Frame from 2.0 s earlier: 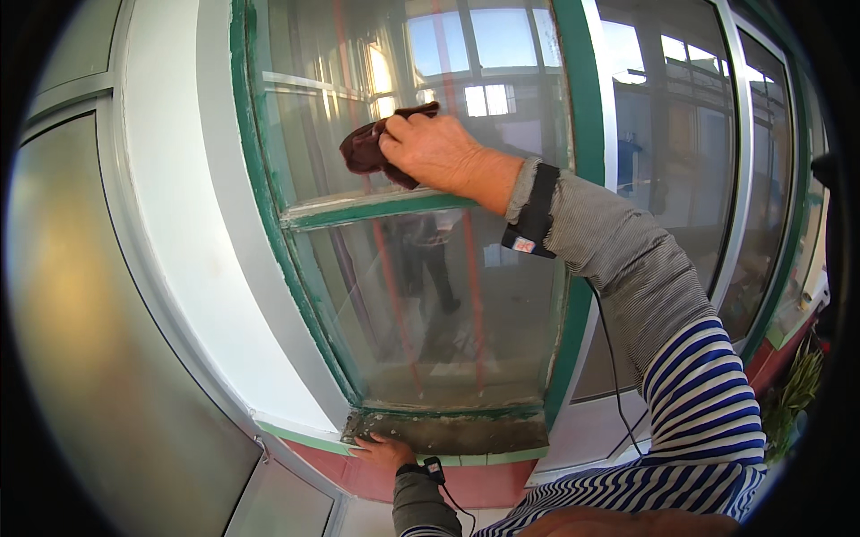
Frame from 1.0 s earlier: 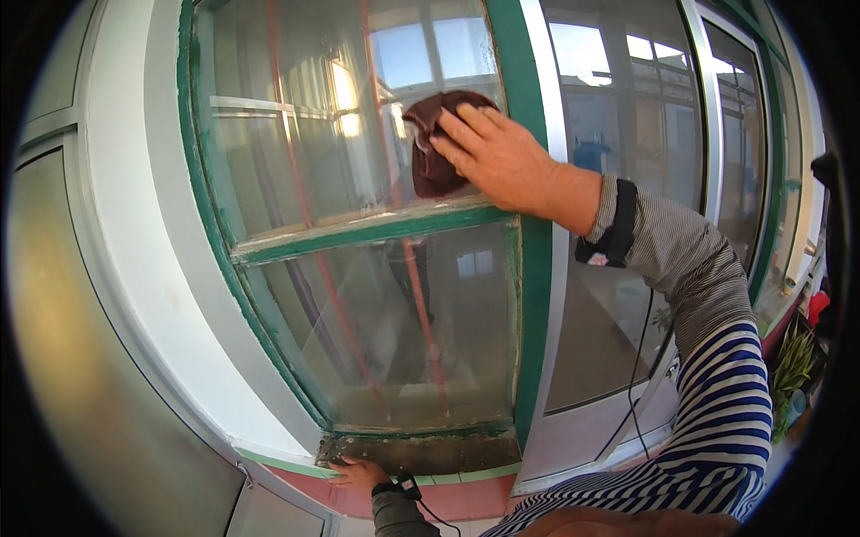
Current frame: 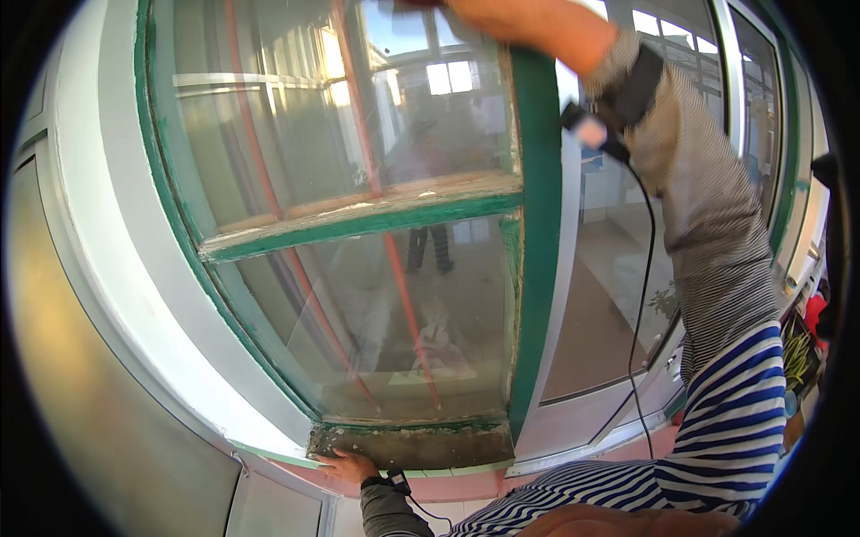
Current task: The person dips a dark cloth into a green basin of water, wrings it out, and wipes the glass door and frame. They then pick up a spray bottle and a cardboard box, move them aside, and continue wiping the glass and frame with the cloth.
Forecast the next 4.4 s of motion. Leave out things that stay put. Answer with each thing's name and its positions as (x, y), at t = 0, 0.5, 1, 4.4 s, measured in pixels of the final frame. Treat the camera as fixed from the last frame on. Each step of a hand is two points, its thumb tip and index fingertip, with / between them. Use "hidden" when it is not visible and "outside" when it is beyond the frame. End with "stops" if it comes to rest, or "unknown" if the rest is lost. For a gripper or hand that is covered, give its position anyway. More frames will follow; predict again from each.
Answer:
dark brown cloth: (418, 4) (441, 144) hidden hidden
right hand: outside (478, 187)/(443, 151) outside (381, 119)/(353, 108)

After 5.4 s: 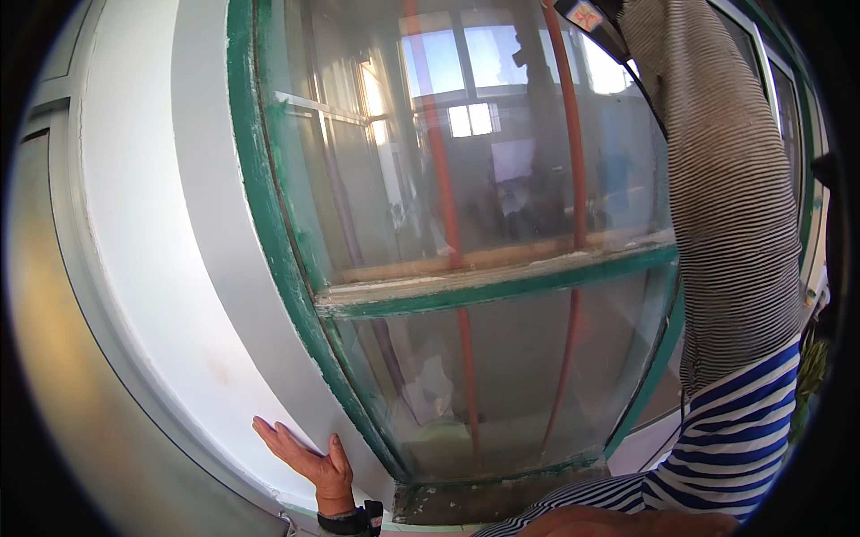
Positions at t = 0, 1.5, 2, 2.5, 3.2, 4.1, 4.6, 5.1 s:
dark brown cloth: hidden hidden hidden (376, 241) hidden (309, 205) (443, 240) (678, 210)
left hand: (331, 435)/(273, 420) (329, 440)/(282, 425) (329, 443)/(281, 426) (330, 439)/(283, 423) (343, 450)/(296, 435) (326, 440)/(283, 426) (320, 439)/(276, 427) (315, 441)/(272, 426)
right hand: outside outside outside (422, 245)/(383, 226) outside (355, 230)/(331, 215) (479, 270)/(450, 242) (680, 226)/(681, 202)

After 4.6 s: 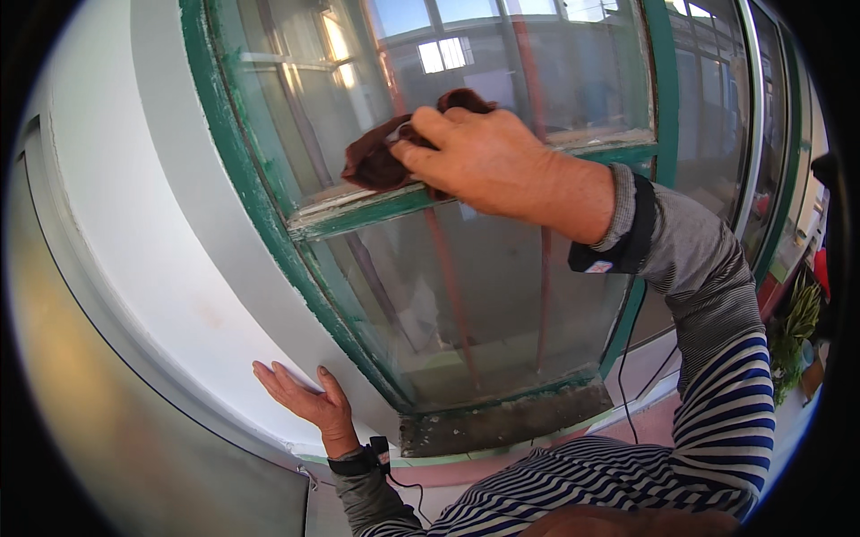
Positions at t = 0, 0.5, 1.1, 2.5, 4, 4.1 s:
dark brown cloth: (399, 145) (638, 110) (274, 170) (290, 45) outside outside
left hand: (315, 369)/(271, 362) (311, 371)/(267, 362) (316, 371)/(272, 362) (319, 369)/(276, 359) (286, 319)/(233, 305) (286, 318)/(234, 305)
right hand: (437, 170)/(405, 145) (643, 126)/(640, 102) (307, 260)/(274, 180) (307, 123)/(278, 50) (291, 53)/outside (267, 70)/(243, 7)

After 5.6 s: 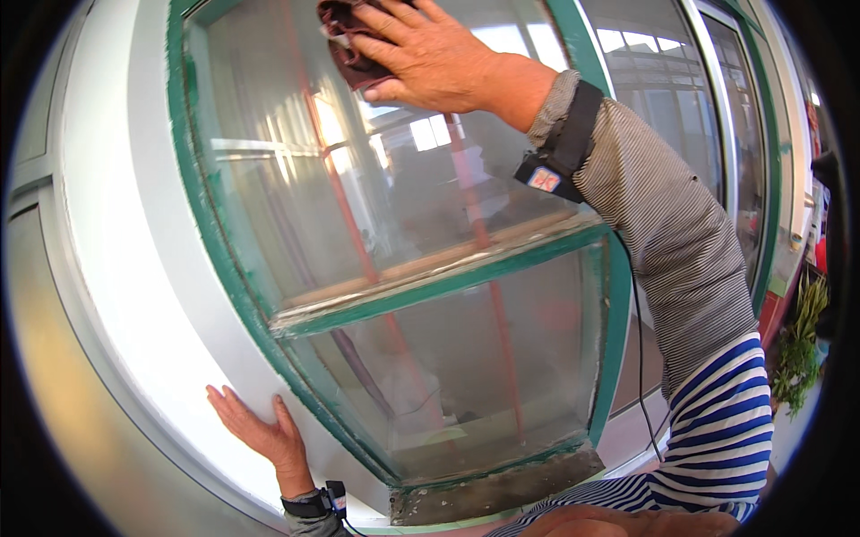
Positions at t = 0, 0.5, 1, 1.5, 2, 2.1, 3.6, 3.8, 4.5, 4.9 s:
dark brown cloth: (355, 39) (209, 133) (464, 19) outside (204, 79) (224, 51) (185, 105) (223, 78) hidden hidden
right hand: (367, 91)/(353, 34) (228, 183)/(210, 135) (478, 46)/outside (405, 21)/outside (213, 134)/(203, 85) (228, 99)/(219, 50) (184, 119)/(194, 74) (228, 93)/(229, 46) outside (502, 51)/(494, 34)

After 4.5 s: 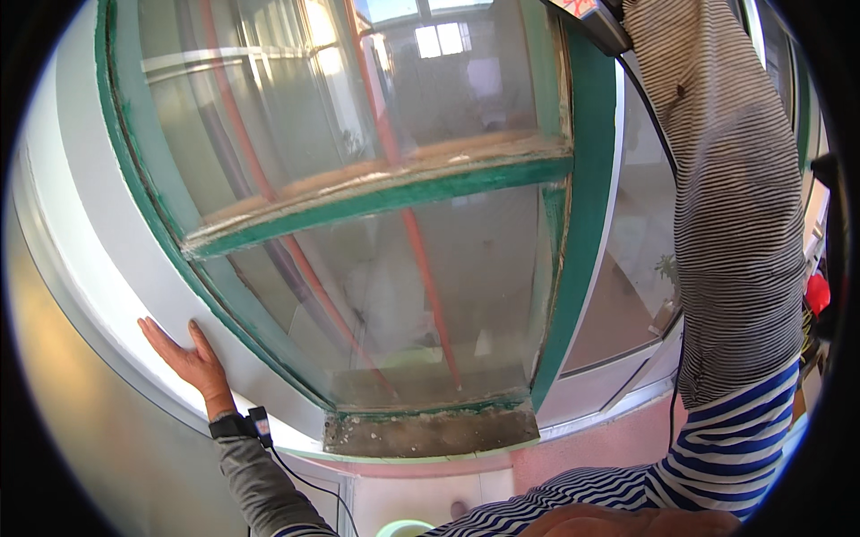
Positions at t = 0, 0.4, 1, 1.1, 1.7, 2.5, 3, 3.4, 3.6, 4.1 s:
dark brown cloth: hidden hidden (548, 136) (539, 140) (362, 182) (245, 200) (548, 209) (495, 242) (365, 268) (233, 283)
left hand: (185, 322)/(147, 315) (185, 320)/(146, 316) (191, 318)/(151, 313) (192, 318)/(152, 313) (198, 318)/(154, 311) (191, 319)/(152, 313) (189, 317)/(148, 314) (188, 320)/(148, 316) (193, 319)/(151, 314) (243, 339)/(199, 308)
right hand: outside outside (581, 172)/(551, 150) (567, 178)/(535, 156) (394, 215)/(354, 199) (258, 246)/(253, 230) (566, 206)/(548, 191) (503, 287)/(483, 269) (382, 319)/(363, 296) (258, 326)/(242, 309)

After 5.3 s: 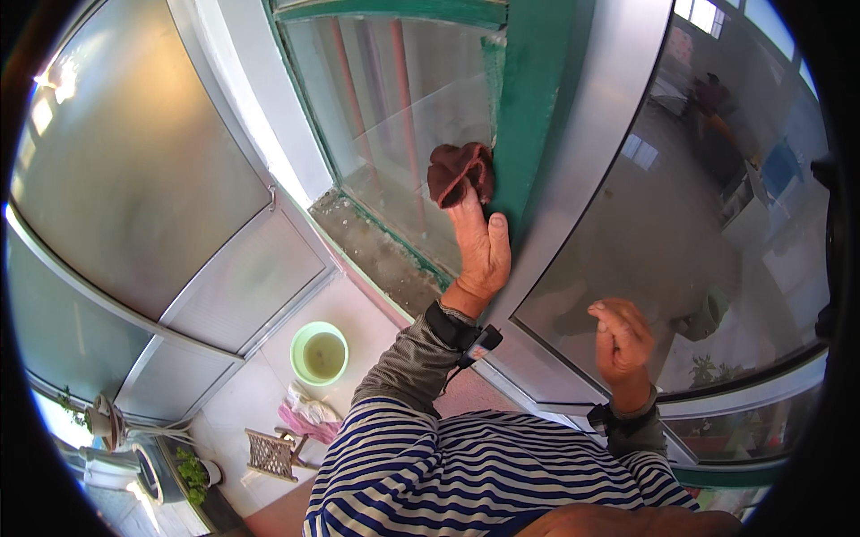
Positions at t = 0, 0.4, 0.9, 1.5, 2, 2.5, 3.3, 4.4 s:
dark brown cloth: (461, 175) (389, 119) (293, 65) (435, 202) (406, 207) (329, 149) (399, 232) (340, 216)
left hand: (501, 216)/(461, 169) (425, 140)/(390, 107) (326, 66)/(296, 53) (472, 238)/(442, 199) (442, 218)/(421, 196) (354, 144)/(339, 135) (422, 233)/(410, 222) (351, 231)/(348, 218)
right hand: (605, 319)/(597, 310) (545, 265)/(541, 242) (537, 247)/(541, 227) (502, 230)/(499, 214) (510, 227)/(504, 211) (529, 237)/(528, 219) (513, 222)/(508, 206) (520, 234)/(518, 215)

